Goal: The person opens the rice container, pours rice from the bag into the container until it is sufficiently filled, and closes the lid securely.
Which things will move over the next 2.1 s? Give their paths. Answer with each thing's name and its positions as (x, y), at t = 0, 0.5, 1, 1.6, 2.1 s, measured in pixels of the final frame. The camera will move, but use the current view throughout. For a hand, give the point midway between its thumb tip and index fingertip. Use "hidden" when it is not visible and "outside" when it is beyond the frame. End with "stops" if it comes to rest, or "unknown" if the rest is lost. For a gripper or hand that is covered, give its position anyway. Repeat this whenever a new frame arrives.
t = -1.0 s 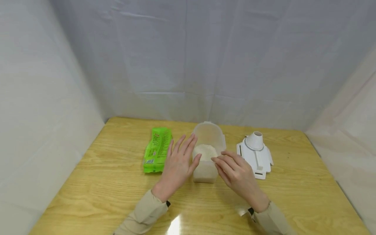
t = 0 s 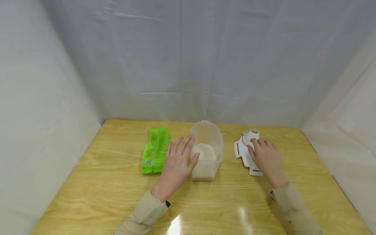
white plastic lid with spout: hidden (249, 149) (248, 148) (248, 140) (247, 137)

